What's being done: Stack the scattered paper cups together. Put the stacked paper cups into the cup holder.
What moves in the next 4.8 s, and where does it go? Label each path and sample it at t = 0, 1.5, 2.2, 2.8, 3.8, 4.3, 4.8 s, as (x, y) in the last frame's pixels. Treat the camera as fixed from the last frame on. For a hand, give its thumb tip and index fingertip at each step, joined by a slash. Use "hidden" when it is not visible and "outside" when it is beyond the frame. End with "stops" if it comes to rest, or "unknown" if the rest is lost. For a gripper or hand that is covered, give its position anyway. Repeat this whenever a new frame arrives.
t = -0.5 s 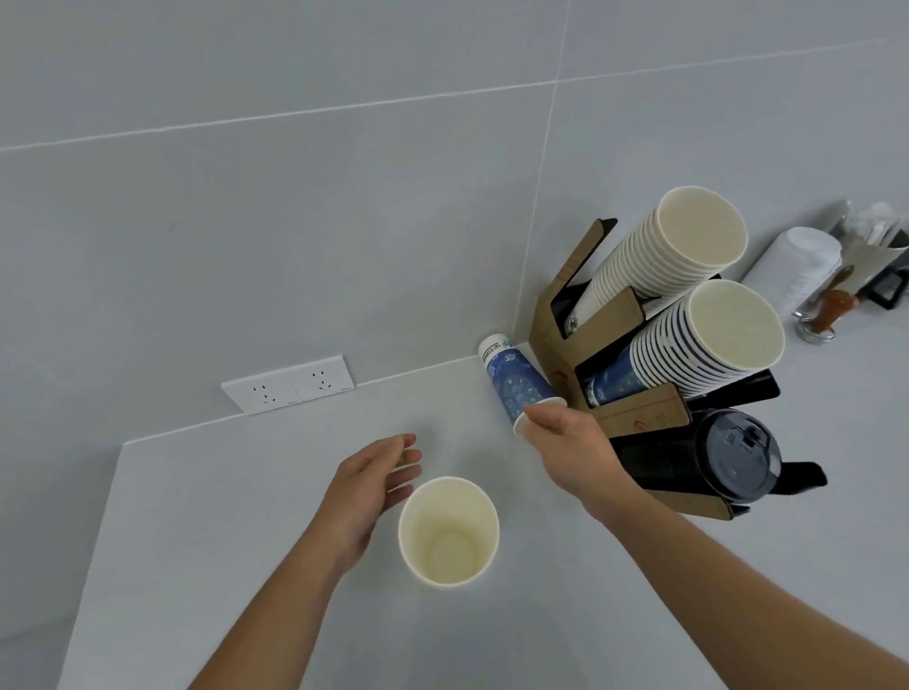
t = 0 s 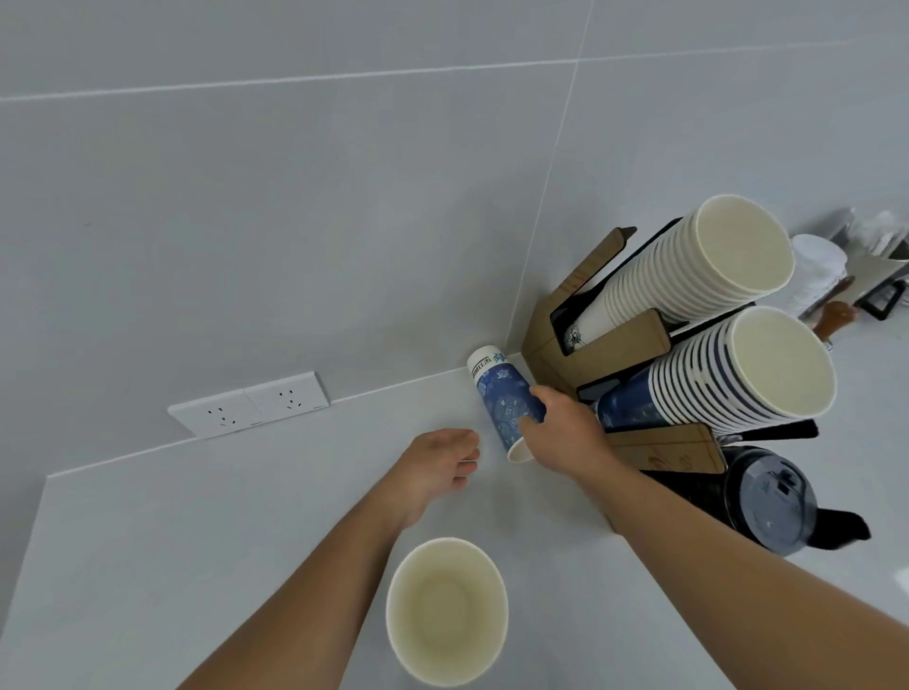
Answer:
blue paper cup: (504, 401) (473, 403) (446, 620) (440, 628) (440, 599) (496, 629) (859, 607)
short stack of blue paper cups: (447, 612) (447, 612) (447, 612) (447, 612) (444, 617) (486, 623) (730, 576)
left hand: (478, 441)/(481, 443) (381, 387)/(402, 358) (319, 572)/(351, 570) (369, 610)/(374, 602) (385, 612)/(409, 590) (425, 652)/(455, 626) (733, 655)/(754, 599)
right hand: (525, 417)/(529, 392) (554, 360)/(519, 345) (548, 529)/(494, 534) (492, 571)/(455, 574) (487, 574)/(458, 557) (554, 596)/(523, 578) outside

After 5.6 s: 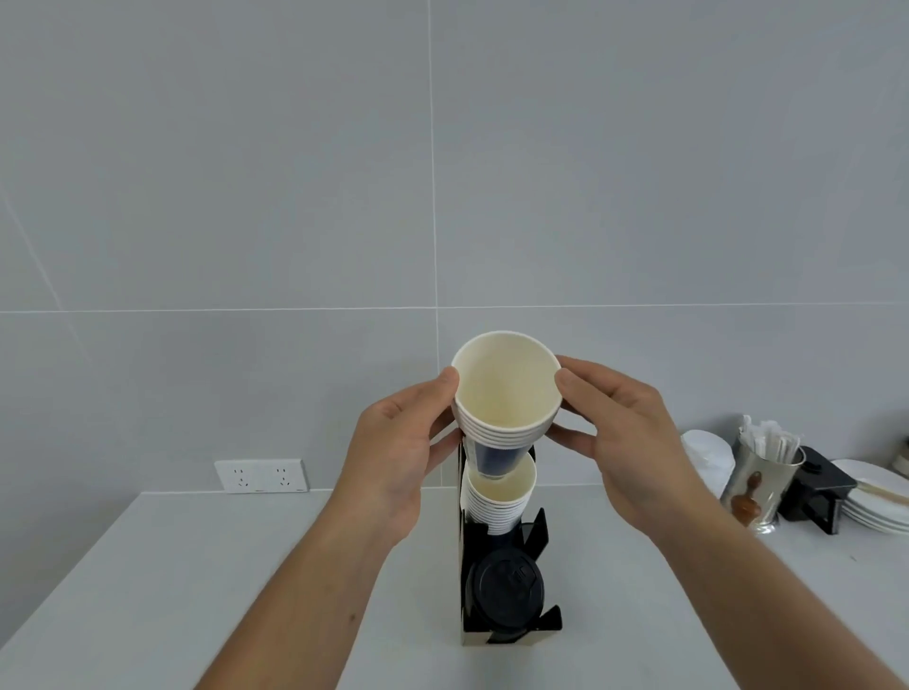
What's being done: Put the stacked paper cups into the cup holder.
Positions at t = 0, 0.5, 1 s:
blue paper cup: (506, 383) (508, 435) (502, 455)
short stack of blue paper cups: (503, 417) (506, 466) (499, 478)
left hand: (453, 375)/(476, 385) (470, 431)/(475, 422) (472, 446)/(478, 439)
right hand: (558, 376)/(537, 361) (548, 430)/(534, 417) (536, 448)/(516, 441)

